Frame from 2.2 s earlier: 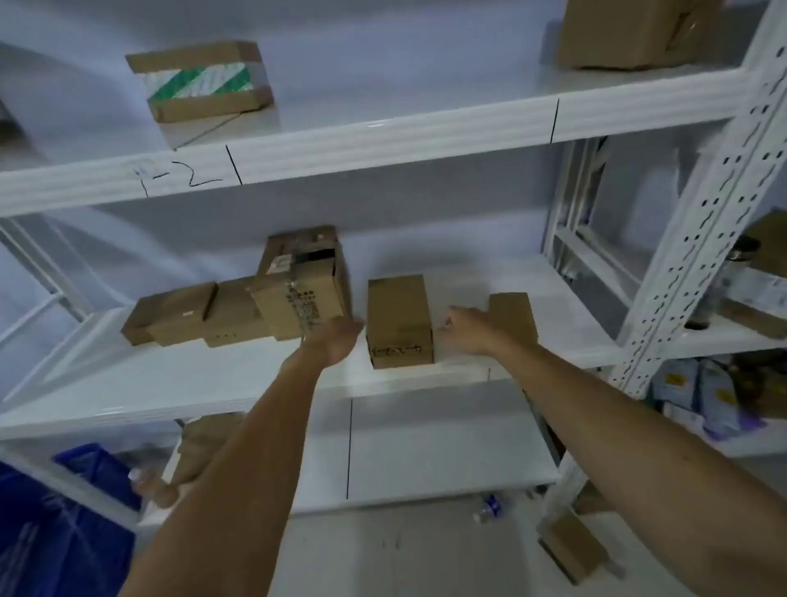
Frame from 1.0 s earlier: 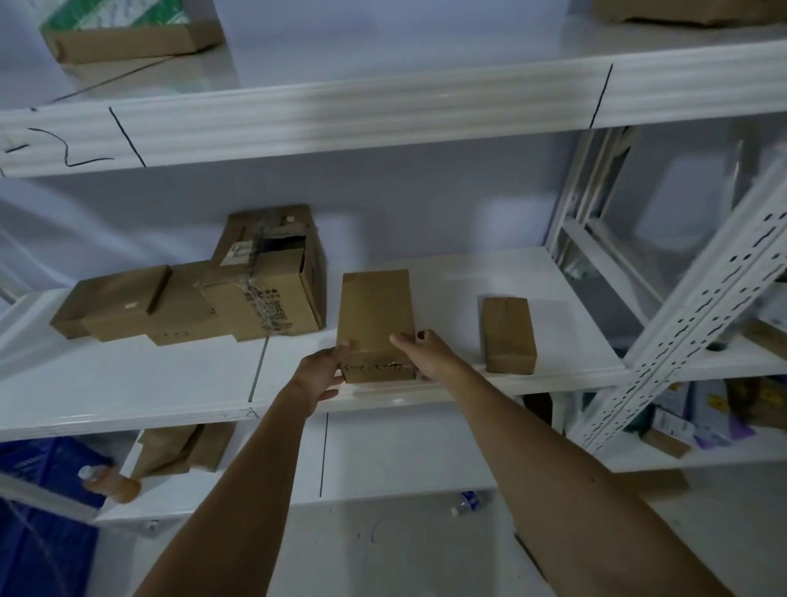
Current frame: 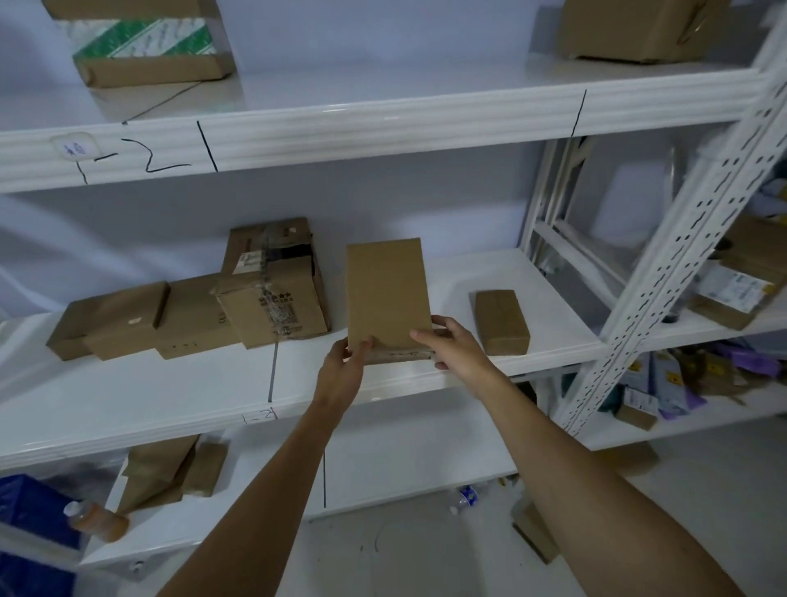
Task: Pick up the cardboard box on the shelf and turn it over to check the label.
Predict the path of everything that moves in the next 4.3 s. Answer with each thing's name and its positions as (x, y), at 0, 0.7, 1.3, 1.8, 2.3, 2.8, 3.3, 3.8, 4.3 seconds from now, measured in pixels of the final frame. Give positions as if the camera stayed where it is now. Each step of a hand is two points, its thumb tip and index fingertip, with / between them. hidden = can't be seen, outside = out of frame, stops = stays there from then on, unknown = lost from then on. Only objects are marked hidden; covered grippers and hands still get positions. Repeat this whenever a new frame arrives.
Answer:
medium cardboard box marked 4-2-2: (389, 300) (419, 268) (441, 276) (464, 277) (454, 281) (441, 280) (436, 281) (431, 285) (443, 278)
left hand: (367, 335)/(360, 338) (392, 304)/(369, 296) (458, 327)/(378, 290) (454, 319)/(428, 299) (439, 330)/(421, 312) (468, 329)/(393, 298) (402, 316)/(390, 317) (403, 321)/(391, 319) (400, 327)/(393, 316)
right hand: (411, 329)/(423, 318) (460, 311)/(461, 291) (444, 300)/(475, 273) (468, 295)/(491, 281) (487, 294)/(464, 298) (440, 317)/(462, 297) (460, 311)/(458, 301) (462, 306)/(455, 302) (485, 301)/(464, 291)

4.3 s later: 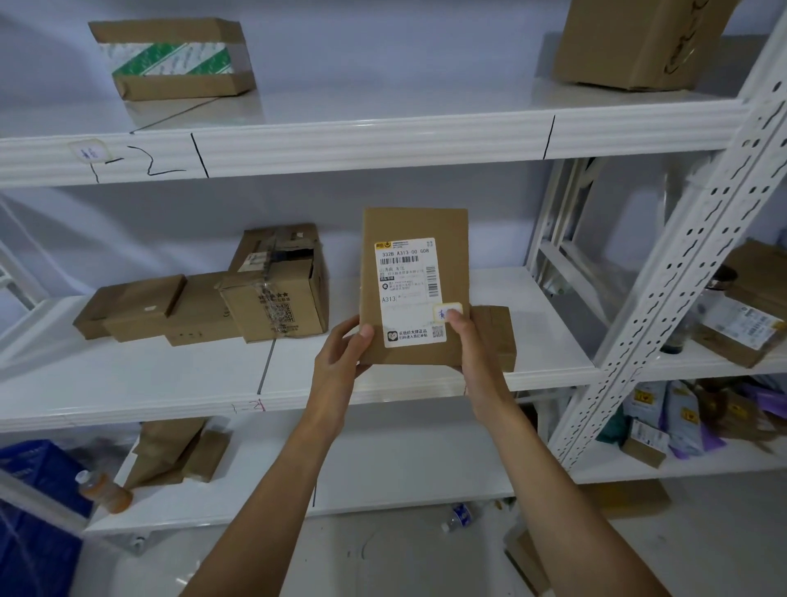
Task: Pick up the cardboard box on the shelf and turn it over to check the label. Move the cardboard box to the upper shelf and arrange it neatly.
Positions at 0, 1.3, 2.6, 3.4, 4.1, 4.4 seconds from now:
medium cardboard box marked 4-2-2: (414, 287) (381, 297) (424, 288) (383, 281) (223, 272) (136, 264)
left hand: (367, 330)/(366, 320) (335, 336)/(359, 328) (374, 343)/(369, 321) (344, 326)/(340, 315) (161, 340)/(179, 323) (53, 335)/(87, 314)
right hand: (446, 312)/(437, 301) (394, 340)/(424, 304) (471, 328)/(459, 312) (430, 306)/(418, 301) (294, 296)/(280, 292) (212, 293)/(207, 290)

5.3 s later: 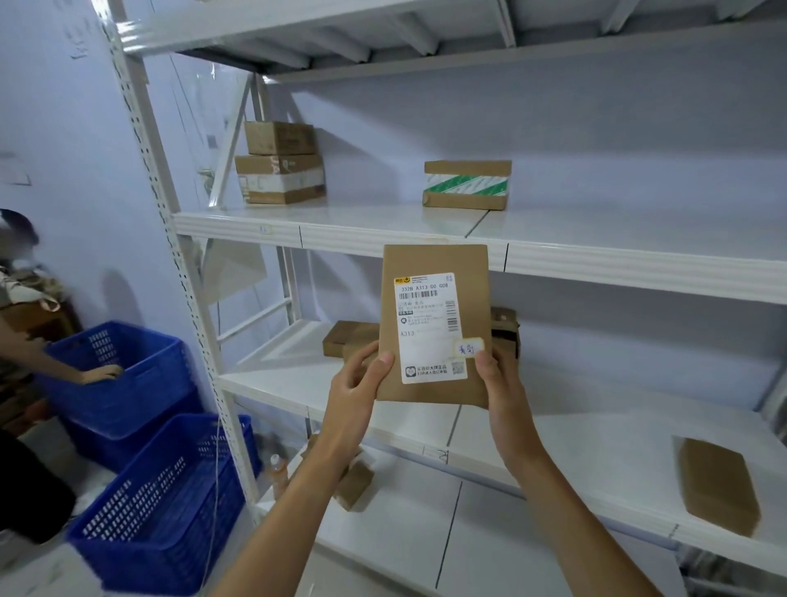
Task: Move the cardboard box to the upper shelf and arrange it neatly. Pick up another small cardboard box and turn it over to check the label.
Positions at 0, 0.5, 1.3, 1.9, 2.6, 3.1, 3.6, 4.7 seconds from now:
medium cardboard box marked 4-2-2: (435, 324) (398, 253) (451, 164) (455, 198) (445, 196) stops
left hand: (390, 355)/(392, 345) (324, 273)/(336, 271) (374, 150)/(399, 164) (392, 169)/(417, 193) (383, 178)/(394, 169) (473, 301)/(487, 295) (612, 405)/(614, 400) (667, 468)/(673, 471)
right hand: (476, 356)/(466, 344) (395, 277)/(399, 272) (447, 148)/(437, 164) (446, 155)/(442, 191) (424, 181)/(456, 164) (504, 301)/(527, 301) (668, 427)/(679, 428) (754, 503)/(784, 503)

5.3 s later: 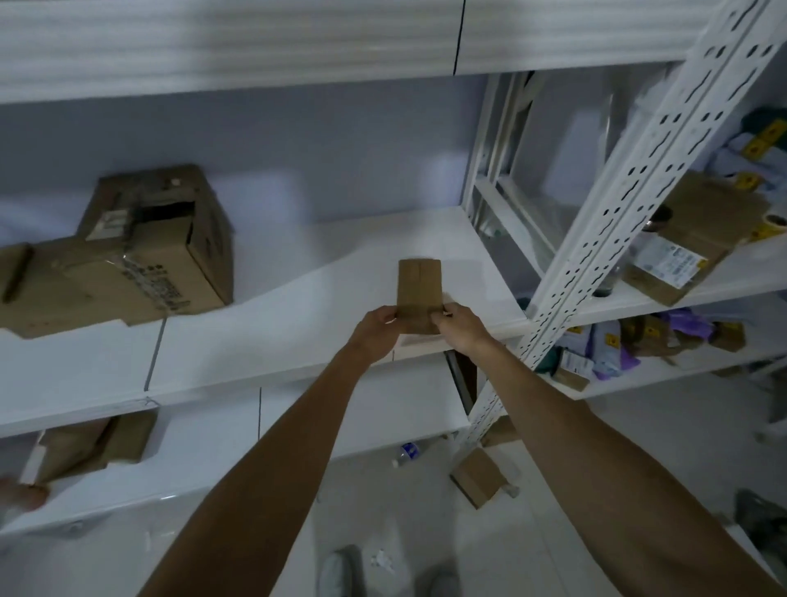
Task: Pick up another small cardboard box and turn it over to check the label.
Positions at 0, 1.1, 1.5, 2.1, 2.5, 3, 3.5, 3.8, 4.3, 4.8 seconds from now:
small cardboard box with shipping label: (419, 295) (367, 249) (352, 237) (344, 234) (337, 235) (310, 230) (348, 227) (361, 226) (339, 221) (347, 216)
left hand: (409, 323)/(406, 323) (361, 288)/(358, 291) (334, 290)/(326, 277) (315, 293)/(315, 271) (319, 274)/(313, 254) (312, 253)/(312, 247) (306, 247)/(332, 254) (302, 258)/(316, 255) (323, 279)/(309, 248) (349, 278)/(307, 236)
right hand: (434, 313)/(434, 315) (410, 276)/(406, 261) (393, 286)/(387, 251) (368, 267)/(368, 246) (338, 269)/(378, 236) (350, 259)/(340, 250) (363, 251)/(347, 253) (372, 257)/(380, 244) (360, 264)/(372, 229) (378, 263)/(360, 239)

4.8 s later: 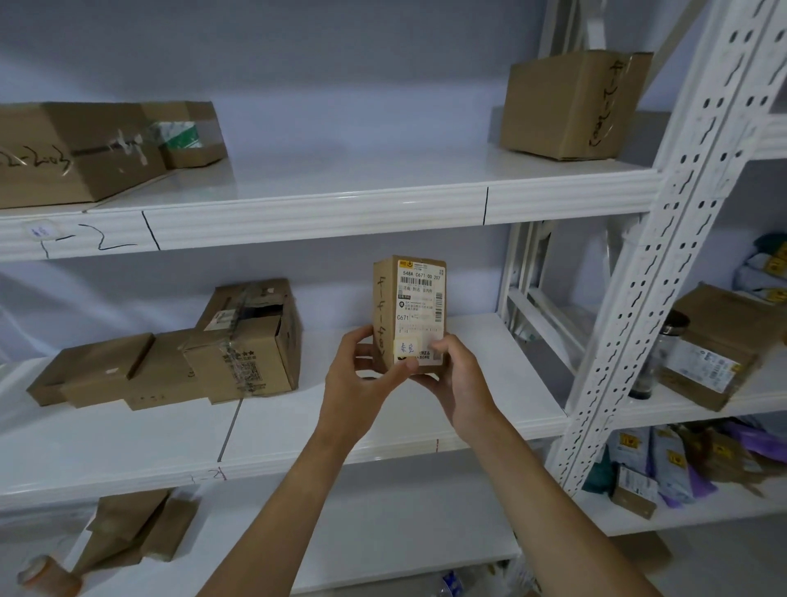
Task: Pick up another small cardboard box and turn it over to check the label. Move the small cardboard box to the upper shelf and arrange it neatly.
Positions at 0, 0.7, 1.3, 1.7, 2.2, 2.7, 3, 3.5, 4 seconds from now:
small cardboard box with shipping label: (409, 314) (404, 303) (379, 295) (363, 298) (320, 306) (199, 280) (93, 262) outside outside
left hand: (410, 357)/(380, 327) (386, 340)/(382, 318) (351, 333)/(370, 325) (331, 340)/(350, 330) (282, 346)/(290, 327) (148, 332)/(161, 309) (33, 322)/(56, 293) outside outside
right hand: (431, 349)/(418, 330) (417, 328)/(419, 309) (374, 337)/(407, 303) (371, 337)/(385, 313) (343, 336)/(330, 324) (226, 314)/(223, 281) (120, 293)/(128, 260) outside outside

